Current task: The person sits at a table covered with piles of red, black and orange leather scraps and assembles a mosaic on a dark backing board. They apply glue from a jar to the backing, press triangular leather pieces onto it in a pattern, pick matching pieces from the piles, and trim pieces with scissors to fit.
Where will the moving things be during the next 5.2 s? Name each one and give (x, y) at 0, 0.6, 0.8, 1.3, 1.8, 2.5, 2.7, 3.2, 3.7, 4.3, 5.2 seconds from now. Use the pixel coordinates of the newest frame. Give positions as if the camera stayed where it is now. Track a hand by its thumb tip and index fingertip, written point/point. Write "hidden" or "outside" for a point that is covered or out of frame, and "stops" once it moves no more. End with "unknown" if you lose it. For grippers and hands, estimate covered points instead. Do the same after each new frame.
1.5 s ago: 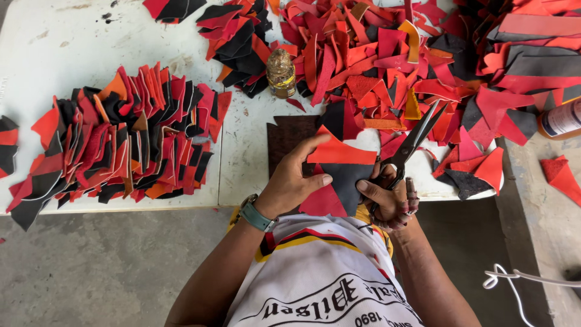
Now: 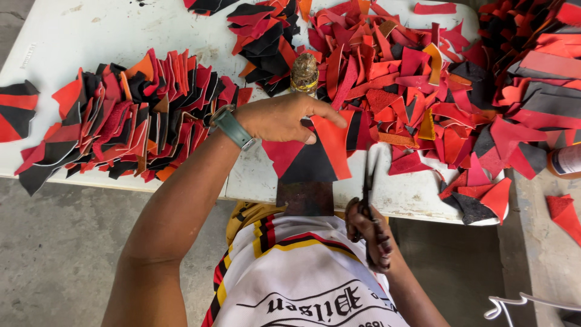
large black-handled scissors: (367, 202) (391, 196) (390, 198) (391, 197) (407, 176) (400, 169) (403, 166) (401, 165) (408, 166) (366, 188) (362, 195)
red, black and orange leather patchwork piece: (310, 153) (305, 172) (305, 174) (307, 170) (302, 181) (302, 177) (301, 176) (300, 177) (299, 174) (330, 144) (331, 154)
left hand: (309, 144)/(341, 128) (309, 166)/(332, 164) (309, 167)/(334, 164) (308, 161)/(332, 158) (296, 177)/(321, 167) (297, 172)/(323, 162) (299, 171)/(325, 161) (307, 173)/(321, 161) (309, 167)/(323, 156) (334, 131)/(359, 100) (332, 141)/(356, 110)
right hand: (355, 219)/(354, 226) (384, 205)/(372, 214) (384, 206)/(372, 214) (384, 206)/(373, 215) (396, 194)/(401, 197) (393, 188)/(412, 181) (395, 188)/(412, 185) (393, 185)/(412, 181) (400, 187)/(413, 184) (350, 210)/(355, 207) (344, 211)/(352, 209)

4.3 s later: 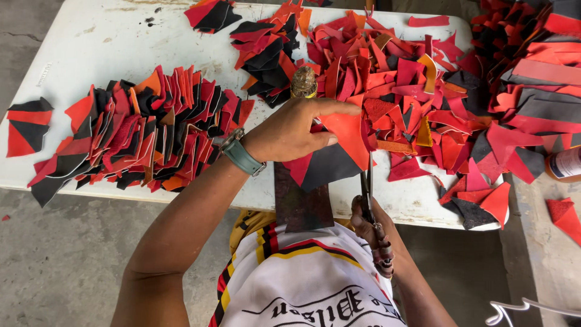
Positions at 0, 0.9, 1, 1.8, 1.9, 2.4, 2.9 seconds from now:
large black-handled scissors: (367, 195) (363, 202) (361, 202) (360, 203) (362, 203) (367, 203) (375, 215)
red, black and orange leather patchwork piece: (329, 153) (330, 162) (329, 163) (330, 166) (332, 178) (330, 178) (340, 197)
left hand: (333, 140)/(355, 110) (331, 150)/(353, 119) (331, 151)/(352, 121) (334, 158)/(355, 129) (337, 165)/(357, 136) (338, 169)/(357, 145) (348, 188)/(368, 162)
right hand: (352, 217)/(356, 214) (346, 218)/(354, 216) (347, 218)/(353, 217) (346, 217)/(349, 222) (347, 216)/(349, 220) (349, 213)/(351, 226) (351, 213)/(353, 220)

